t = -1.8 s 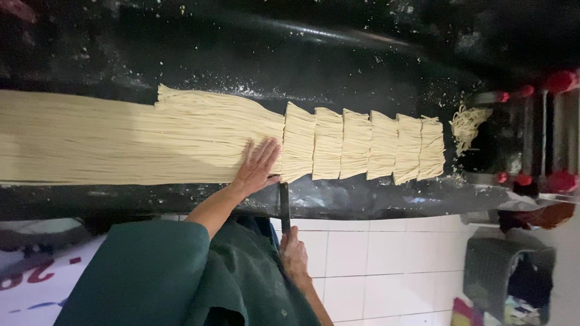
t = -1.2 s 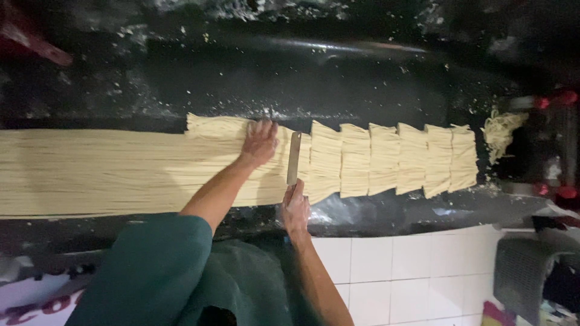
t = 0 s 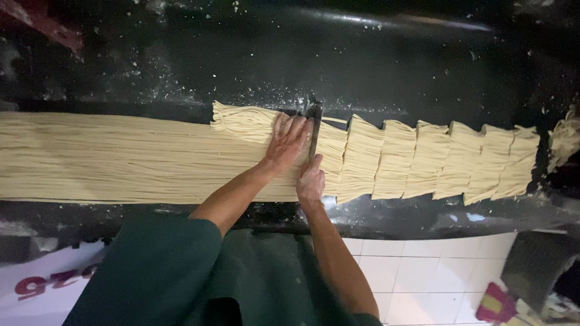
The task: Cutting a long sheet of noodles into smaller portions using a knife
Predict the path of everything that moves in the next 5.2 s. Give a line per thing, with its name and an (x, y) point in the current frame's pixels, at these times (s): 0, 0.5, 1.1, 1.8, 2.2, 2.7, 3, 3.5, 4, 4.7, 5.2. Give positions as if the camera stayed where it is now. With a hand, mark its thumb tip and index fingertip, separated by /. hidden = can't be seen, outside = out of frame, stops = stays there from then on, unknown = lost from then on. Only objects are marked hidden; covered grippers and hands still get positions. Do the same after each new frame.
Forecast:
knife: (314, 136) (312, 158) (313, 169) (309, 182) (306, 187) (305, 197) (307, 210) (305, 211) (271, 138) (273, 136) (274, 125)
left hand: (307, 138)/(310, 123) (306, 140)/(308, 126) (304, 144)/(308, 129) (292, 194)/(302, 176) (295, 201)/(305, 181) (296, 196)/(304, 175) (299, 192)/(304, 169) (276, 130)/(274, 109) (267, 138)/(269, 118) (263, 135)/(265, 121) (265, 135)/(265, 116)
right hand: (305, 166)/(314, 158) (305, 190)/(310, 185) (308, 200)/(313, 195) (305, 212)/(314, 205) (299, 214)/(305, 213) (299, 225)/(304, 223) (306, 241)/(312, 233) (303, 243)/(307, 239) (264, 170)/(269, 168) (267, 169)/(273, 165) (266, 159)/(275, 153)

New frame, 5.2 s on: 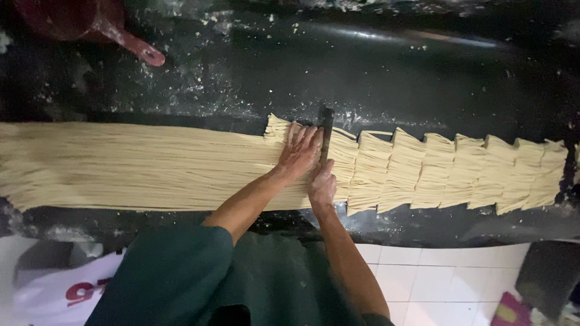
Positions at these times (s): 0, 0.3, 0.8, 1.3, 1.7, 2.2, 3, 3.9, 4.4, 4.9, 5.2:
knife: (325, 139) (329, 142) (324, 153) (321, 175) (324, 185) (317, 191) (322, 236) (291, 150) (290, 149) (289, 147) (288, 145)
left hand: (318, 148)/(321, 131) (320, 150)/(321, 129) (312, 152)/(317, 136) (317, 152)/(321, 136) (311, 182)/(318, 163) (311, 204)/(317, 187) (284, 164)/(283, 144) (277, 137)/(281, 124) (279, 140)/(281, 124) stops
right hand: (318, 171)/(325, 165) (327, 170)/(331, 167) (318, 183)/(323, 176) (314, 207)/(321, 199) (319, 215)/(323, 211) (311, 219)/(322, 212) (322, 263)/(325, 261) (283, 181)/(289, 175) (282, 179)/(288, 171) stops

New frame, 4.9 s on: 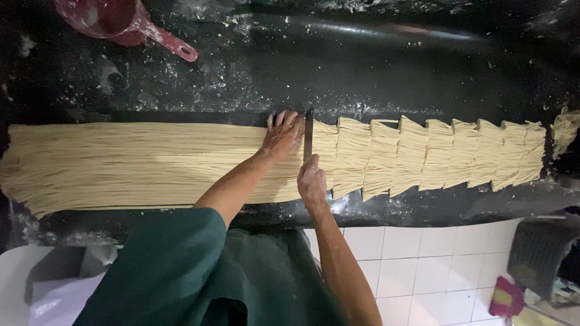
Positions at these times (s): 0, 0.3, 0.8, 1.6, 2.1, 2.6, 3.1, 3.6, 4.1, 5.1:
knife: (308, 138) (308, 135) (308, 127) (305, 147) (302, 168) (302, 186) (300, 197) (304, 219) (308, 221) (310, 220)
left hand: (299, 134)/(301, 118) (299, 132)/(301, 120) (301, 130)/(302, 119) (295, 153)/(302, 136) (291, 185)/(296, 164) (296, 192)/(297, 170) (290, 191)/(299, 168) (293, 181)/(296, 155) (291, 129)/(300, 113) (294, 109)/(295, 108)
right hand: (305, 166)/(310, 161) (306, 163)/(311, 160) (301, 156)/(306, 155) (299, 176)/(306, 172) (297, 196)/(302, 194) (300, 214)/(304, 212) (297, 224)/(301, 222) (304, 249)/(310, 249) (310, 249)/(314, 252) (312, 248)/(315, 253)

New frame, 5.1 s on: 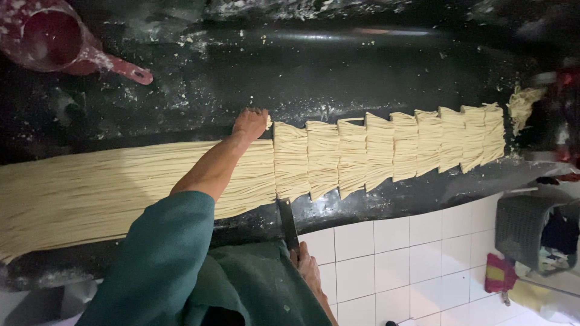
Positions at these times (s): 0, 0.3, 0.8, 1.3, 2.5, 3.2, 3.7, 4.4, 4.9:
knife: (288, 225) (288, 226) (287, 225) (287, 209) (241, 156) (239, 154) (239, 148) (241, 171) (243, 202)
small clump of short noodle offcuts: (267, 121) (268, 114) (436, 62) stops
left hand: (262, 117)/(262, 116) (262, 115)/(261, 111) (396, 90)/(398, 62) (232, 146)/(229, 131) (236, 149)/(232, 137) (233, 155)/(236, 140) (233, 150)/(234, 142) (234, 156)/(232, 151) (227, 196)/(232, 177)
right hand: (292, 251)/(297, 256) (292, 251)/(297, 254) (293, 251)/(295, 251) (290, 239)/(292, 244) (240, 189)/(248, 178) (239, 184)/(248, 176) (236, 178)/(246, 170) (239, 202)/(248, 194) (242, 233)/(250, 227)

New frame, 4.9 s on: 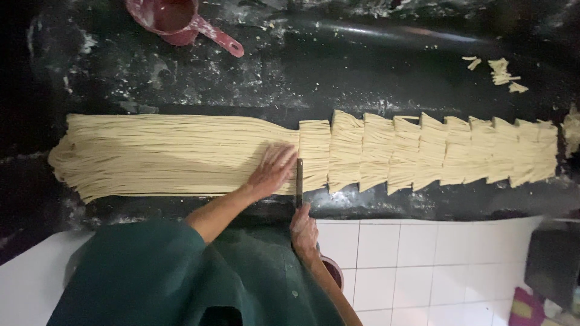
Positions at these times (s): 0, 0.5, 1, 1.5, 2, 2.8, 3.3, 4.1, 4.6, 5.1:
knife: (299, 184) (298, 190) (299, 202) (304, 215) (279, 150) (270, 137) (271, 133) (271, 160) (269, 166) (266, 183)
left hand: (291, 173)/(299, 156) (287, 188)/(293, 166) (289, 187)/(294, 164) (290, 194)/(294, 170) (267, 139)/(267, 118) (263, 140)/(265, 123) (262, 139)/(264, 122) (264, 145)/(265, 126) (257, 156)/(259, 136) (254, 191)/(259, 169)
right hand: (296, 212)/(302, 209) (295, 218)/(299, 217) (294, 230)/(300, 226) (307, 244)/(309, 241) (274, 181)/(281, 174) (266, 169)/(271, 165) (267, 161)/(272, 161) (265, 187)/(273, 189) (265, 193)/(276, 187) (260, 210)/(267, 210)

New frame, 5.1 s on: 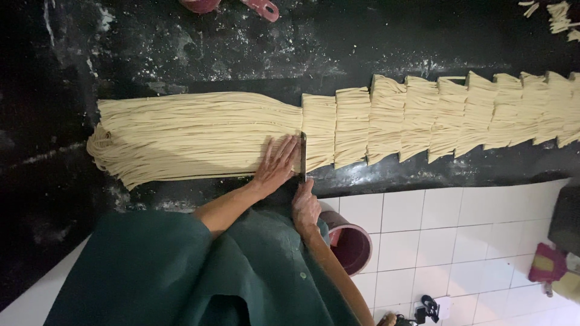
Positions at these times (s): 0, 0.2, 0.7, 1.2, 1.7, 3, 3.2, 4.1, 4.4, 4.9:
knife: (303, 159) (304, 161) (302, 173) (301, 186) (306, 196) (269, 112) (269, 112) (268, 133) (268, 136) (269, 159)
left hand: (292, 169)/(298, 146) (293, 165)/(299, 139) (291, 163)/(300, 139) (294, 163)/(302, 140) (277, 135)/(274, 106) (258, 120)/(260, 107) (259, 117)/(261, 104) (260, 124)/(260, 114) (256, 127)/(259, 109) (262, 176)/(261, 154)
right hand: (300, 187)/(305, 186) (301, 190)/(307, 187) (297, 203)/(303, 200) (295, 222)/(301, 214) (302, 227)/(306, 227) (266, 148)/(272, 141) (265, 146)/(273, 138) (265, 166)/(275, 158) (267, 168)/(276, 160) (264, 189)/(274, 185)

